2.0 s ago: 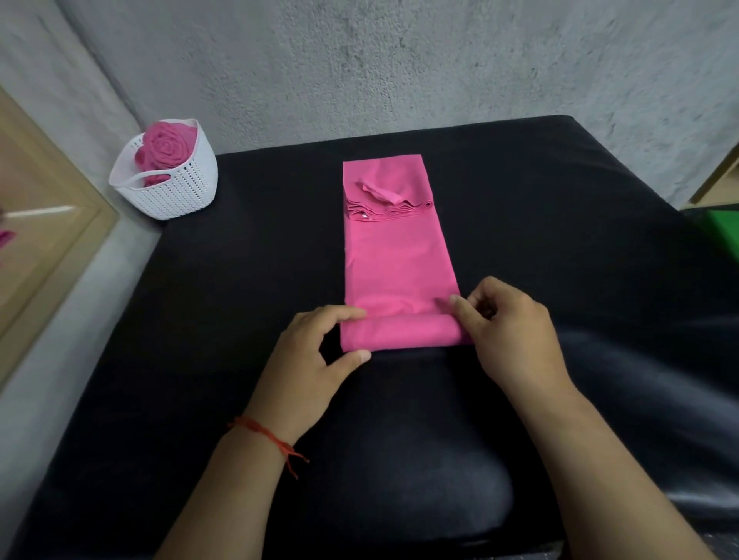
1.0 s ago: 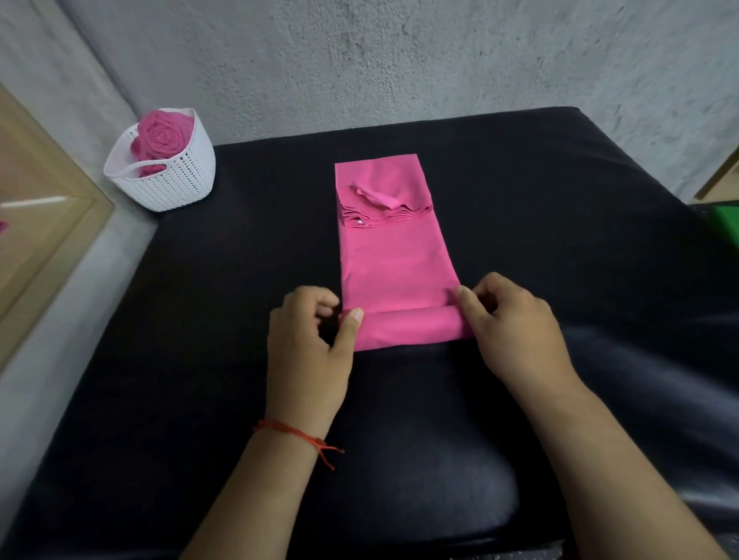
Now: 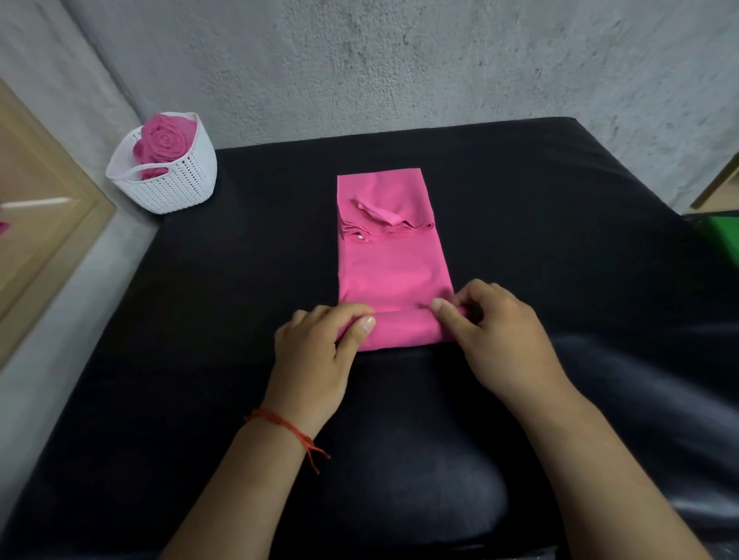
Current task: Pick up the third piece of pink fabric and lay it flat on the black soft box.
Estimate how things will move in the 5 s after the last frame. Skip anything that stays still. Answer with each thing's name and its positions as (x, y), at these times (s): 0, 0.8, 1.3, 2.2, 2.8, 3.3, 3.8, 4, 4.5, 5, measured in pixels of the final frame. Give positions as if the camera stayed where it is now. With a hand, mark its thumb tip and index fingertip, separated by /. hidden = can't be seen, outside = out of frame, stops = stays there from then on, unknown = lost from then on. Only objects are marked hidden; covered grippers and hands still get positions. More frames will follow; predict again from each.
pink fabric with loop: (391, 269) (393, 282) (391, 286) (390, 280) (388, 293) (386, 289) (386, 284) (386, 282) (389, 292) (387, 256)
left hand: (364, 316)/(368, 311) (368, 354)/(360, 320) (360, 321)/(365, 324) (362, 344)/(354, 313) (351, 314)/(341, 330) (361, 335)/(360, 327) (353, 315)/(361, 304) (350, 266)/(355, 262) (387, 269)/(392, 265) (361, 178)/(364, 171)
right hand: (435, 303)/(456, 320) (441, 297)/(468, 321) (438, 295)/(468, 332) (445, 287)/(456, 316) (460, 279)/(475, 320) (437, 273)/(464, 314) (441, 277)/(459, 301) stops

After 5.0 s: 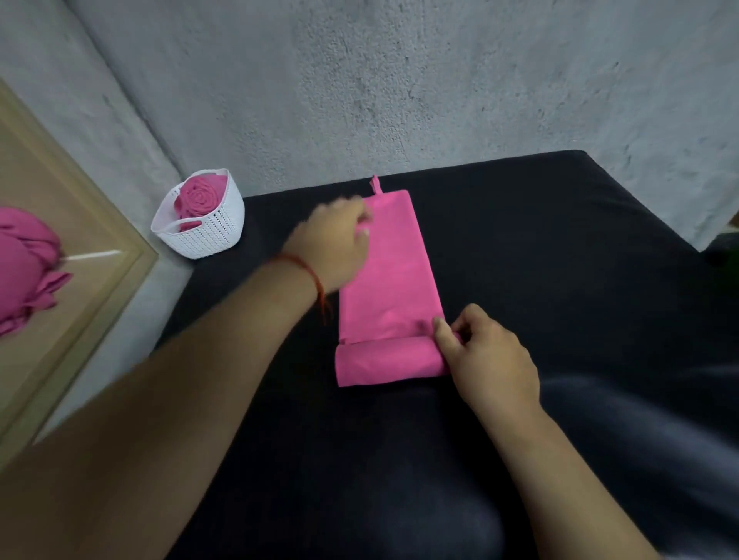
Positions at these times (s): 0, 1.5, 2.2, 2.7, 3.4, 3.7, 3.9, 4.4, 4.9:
pink fabric with loop: (389, 300) (378, 308) (377, 301) (375, 314) (370, 307) (378, 315) (381, 318) stops
left hand: (364, 230)/(367, 223) (363, 349)/(364, 348) (352, 371)/(347, 337) (348, 367)/(344, 352) (351, 370)/(345, 343) (338, 335)/(334, 369) (332, 324)/(332, 362) (352, 377)/(351, 338) (347, 331)/(354, 337)
right hand: (438, 317)/(459, 339) (432, 317)/(454, 359) (444, 312)/(459, 344) (440, 311)/(440, 352) (422, 317)/(437, 338) (434, 310)/(439, 345) (444, 316)/(450, 351) (448, 312)/(458, 348) (432, 307)/(439, 337)

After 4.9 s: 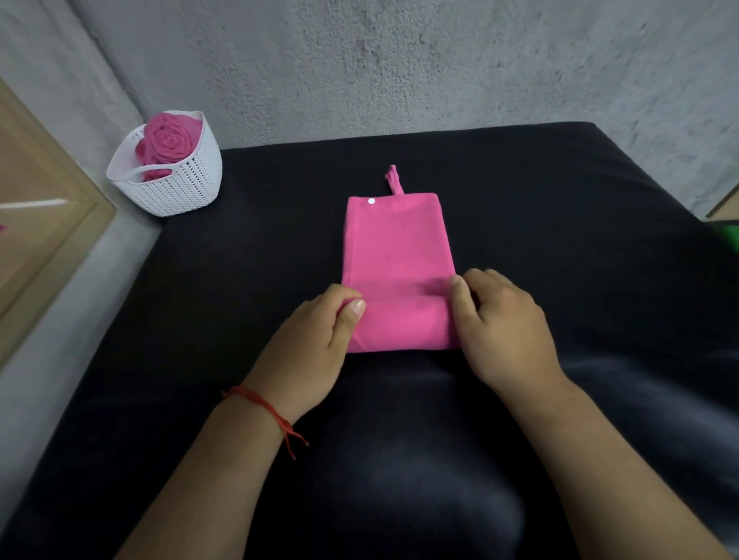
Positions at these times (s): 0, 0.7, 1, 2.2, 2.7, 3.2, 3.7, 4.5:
pink fabric with loop: (400, 285) (400, 297) (405, 293) (408, 302) (413, 323) (412, 313) (414, 339) (408, 344)
left hand: (358, 304)/(362, 311) (376, 364)/(368, 308) (378, 327)/(360, 300) (372, 318)/(364, 295) (364, 297)/(359, 315) (387, 345)/(381, 295) (369, 295)/(369, 329) (393, 306)/(378, 337)
right hand: (456, 279)/(462, 313) (457, 279)/(478, 310) (454, 284)/(473, 320) (456, 284)/(455, 299) (477, 285)/(476, 313) (474, 280)/(474, 298) (468, 289)/(470, 321) (441, 290)/(456, 323)

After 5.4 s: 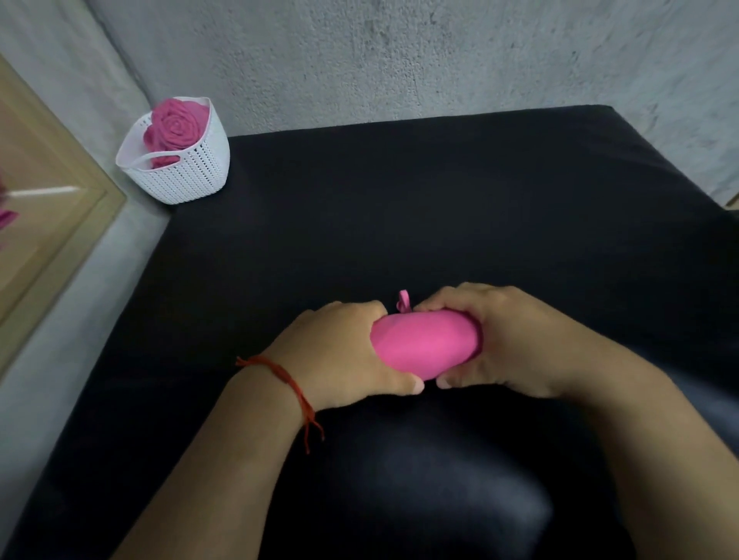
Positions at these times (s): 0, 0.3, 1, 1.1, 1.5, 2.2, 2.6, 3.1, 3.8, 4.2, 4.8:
pink fabric with loop: (416, 344) (417, 333) (415, 329) (410, 330) (433, 293) (368, 265) (369, 266) (413, 287) (436, 271) (480, 298) (415, 305)
left hand: (425, 389)/(392, 338) (413, 373)/(402, 316) (431, 381)/(424, 309) (432, 387)/(433, 304) (430, 340)/(434, 236) (372, 306)/(359, 219) (371, 313)/(361, 221) (372, 329)/(412, 248) (376, 302)/(414, 231) (428, 331)/(461, 260) (409, 344)/(403, 265)
right hand: (442, 390)/(417, 319) (434, 374)/(415, 304) (434, 344)/(424, 271) (429, 333)/(423, 269) (441, 259)/(444, 247) (392, 313)/(398, 299) (408, 289)/(398, 293) (521, 213)/(500, 222) (471, 255)/(486, 279) (407, 308)/(409, 303) (449, 275)/(452, 260)

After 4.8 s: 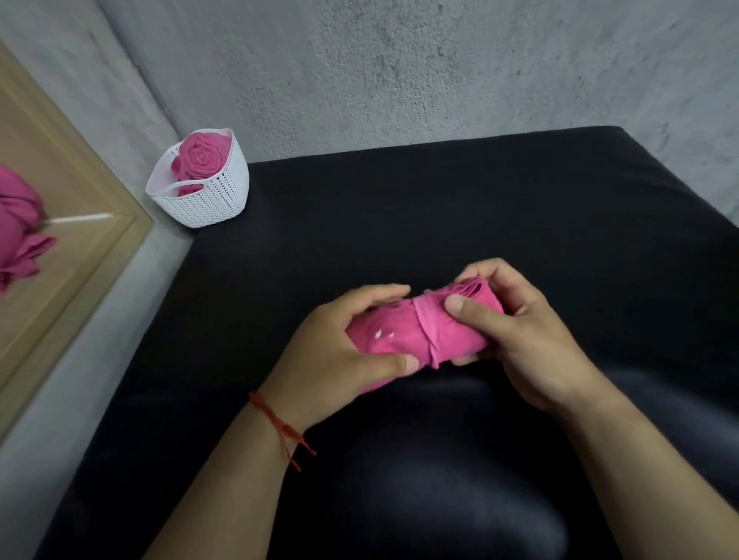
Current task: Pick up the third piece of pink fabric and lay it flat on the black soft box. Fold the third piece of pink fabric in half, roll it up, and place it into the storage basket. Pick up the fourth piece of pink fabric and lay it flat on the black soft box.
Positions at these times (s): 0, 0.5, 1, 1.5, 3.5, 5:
pink fabric with loop: (421, 329) (420, 309) (402, 306) (302, 282) (152, 159) (152, 159)
pink fabric with loop: (17, 226) (17, 226) (17, 226) (17, 226) (49, 222) (401, 260)
left hand: (417, 366)/(411, 289) (384, 285)/(385, 279) (370, 304)/(358, 272) (209, 243)/(255, 248) outside (373, 297)/(389, 245)
right hand: (454, 300)/(458, 285) (471, 286)/(481, 286) (449, 308)/(452, 294) (294, 357)/(292, 319) outside (391, 290)/(392, 207)

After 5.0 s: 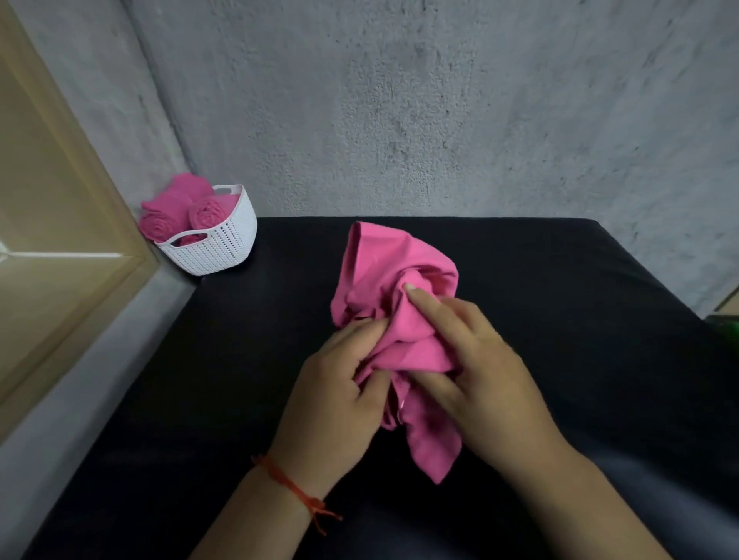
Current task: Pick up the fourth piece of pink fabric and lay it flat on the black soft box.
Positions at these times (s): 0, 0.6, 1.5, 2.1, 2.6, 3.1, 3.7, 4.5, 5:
pink fabric with loop: (398, 323) (474, 336) (452, 352) (404, 402) (417, 412) (395, 381) (423, 389) (504, 400) (485, 391)
left hand: (382, 365)/(402, 318) (410, 373)/(380, 309) (380, 330)/(336, 277) (237, 361)/(260, 320) (297, 346)/(289, 357) (200, 302)/(212, 259) (354, 412)/(330, 398) (516, 356)/(514, 345) (511, 284)/(500, 290)
right hand: (403, 362)/(411, 286) (587, 294)/(629, 262) (400, 430)/(365, 389) (493, 364)/(489, 305) (521, 383)/(495, 371) (466, 375)/(494, 305) (478, 386)/(469, 326) (559, 375)/(571, 353) (603, 344)/(594, 290)

